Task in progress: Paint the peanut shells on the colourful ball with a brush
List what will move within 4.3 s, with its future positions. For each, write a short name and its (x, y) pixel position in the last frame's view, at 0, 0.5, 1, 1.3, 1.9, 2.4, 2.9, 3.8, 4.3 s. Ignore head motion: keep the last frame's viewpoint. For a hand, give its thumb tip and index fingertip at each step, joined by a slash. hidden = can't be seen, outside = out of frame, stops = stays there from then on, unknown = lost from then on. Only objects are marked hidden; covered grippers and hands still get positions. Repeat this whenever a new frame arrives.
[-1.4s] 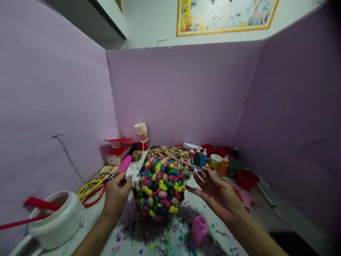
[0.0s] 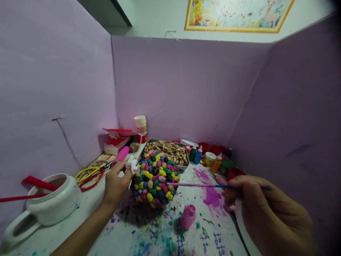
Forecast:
paintbrush with blue handle: (214, 186) (220, 174) (213, 166) (212, 166) (212, 168) (211, 168) (207, 170) (207, 173) (206, 175)
colourful peanut shell ball: (155, 180) (146, 176) (141, 174) (140, 174) (141, 174) (142, 175) stops
crumpled white tissue: (132, 164) (122, 160) (119, 159) stops
left hand: (133, 167)/(133, 167) (130, 165)/(126, 161) (128, 162)/(125, 160) (126, 167)/(123, 159) (125, 171)/(122, 161) stops
right hand: (243, 183)/(229, 184) (247, 167)/(234, 172) (229, 160)/(221, 167) (228, 159)/(220, 165) (224, 160)/(216, 167) (223, 162)/(214, 168) (220, 164)/(211, 171) (218, 171)/(210, 180) (219, 171)/(211, 181)

